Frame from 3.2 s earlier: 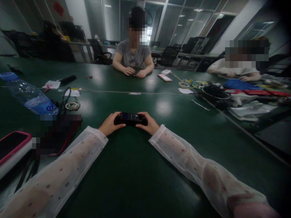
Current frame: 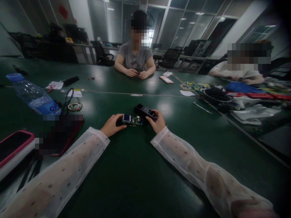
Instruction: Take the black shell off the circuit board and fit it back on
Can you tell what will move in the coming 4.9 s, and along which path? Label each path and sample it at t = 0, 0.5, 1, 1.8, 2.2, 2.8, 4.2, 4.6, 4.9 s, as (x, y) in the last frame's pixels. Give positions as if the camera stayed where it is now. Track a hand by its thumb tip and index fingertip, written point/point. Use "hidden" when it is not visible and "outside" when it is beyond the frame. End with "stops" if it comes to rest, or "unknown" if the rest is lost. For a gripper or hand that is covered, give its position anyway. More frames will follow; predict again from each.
black plastic shell: (145, 113) (137, 114) (135, 119) (135, 120) (135, 121) (135, 121) (135, 120) (136, 118) (146, 109)
right hand: (147, 117)/(152, 110) (143, 121)/(146, 110) (139, 125)/(141, 114) (138, 128)/(140, 116) (138, 128)/(140, 117) (138, 128)/(139, 116) (138, 127)/(140, 116) (139, 125)/(143, 114) (146, 117)/(154, 109)

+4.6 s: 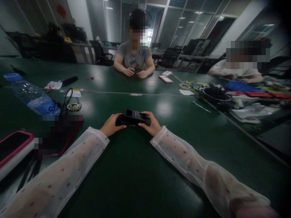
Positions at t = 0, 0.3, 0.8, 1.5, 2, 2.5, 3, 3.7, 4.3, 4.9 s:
black plastic shell: (135, 117) (146, 108) (145, 112) (146, 112) (146, 110) (137, 114) (134, 117) (134, 120) stops
right hand: (139, 124)/(142, 113) (146, 116)/(153, 108) (146, 118)/(152, 111) (146, 118)/(153, 111) (147, 116)/(154, 109) (142, 121)/(146, 110) (139, 124)/(141, 113) (138, 127)/(139, 115) stops

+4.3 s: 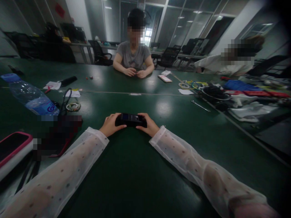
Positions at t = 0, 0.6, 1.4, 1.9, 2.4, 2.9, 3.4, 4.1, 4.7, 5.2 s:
black plastic shell: (133, 119) (133, 119) (133, 119) (134, 119) (134, 119) (135, 113) (145, 110) stops
right hand: (137, 127)/(138, 115) (137, 127)/(138, 115) (137, 127)/(139, 114) (137, 126)/(139, 114) (137, 126)/(139, 115) (140, 121)/(145, 110) (146, 116)/(153, 109) stops

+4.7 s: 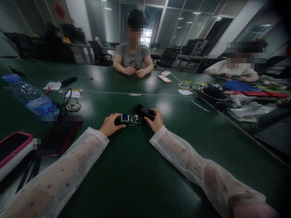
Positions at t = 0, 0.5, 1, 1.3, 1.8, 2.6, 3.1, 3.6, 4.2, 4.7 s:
black plastic shell: (145, 113) (145, 111) (136, 113) (134, 115) (134, 118) stops
right hand: (146, 118)/(151, 110) (146, 116)/(152, 109) (141, 121)/(144, 109) (139, 123)/(141, 111) (138, 124)/(140, 112) (137, 127)/(137, 115) stops

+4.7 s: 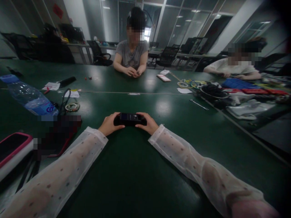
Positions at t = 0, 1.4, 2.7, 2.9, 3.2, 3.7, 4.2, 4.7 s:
black plastic shell: (133, 119) (142, 112) (134, 116) (132, 119) stops
right hand: (137, 126)/(137, 114) (143, 119)/(148, 109) (137, 123)/(138, 111) (136, 126)/(136, 113) (136, 126)/(137, 114) (136, 127)/(138, 116) (137, 129)/(136, 118) (137, 129)/(136, 118)

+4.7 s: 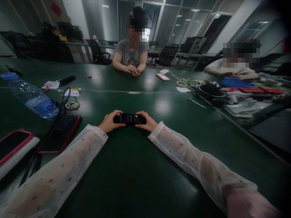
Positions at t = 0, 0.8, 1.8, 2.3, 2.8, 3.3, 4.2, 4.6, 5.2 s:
black plastic shell: (132, 119) (132, 118) (132, 117) (132, 118) (133, 116) (133, 116) (143, 110) (143, 110) (144, 108)
right hand: (136, 126)/(136, 116) (137, 125)/(136, 115) (138, 123)/(135, 112) (138, 123)/(136, 112) (135, 122)/(136, 113) (136, 122)/(138, 112) (142, 115)/(149, 106) (144, 113)/(148, 106) (145, 113)/(150, 107)

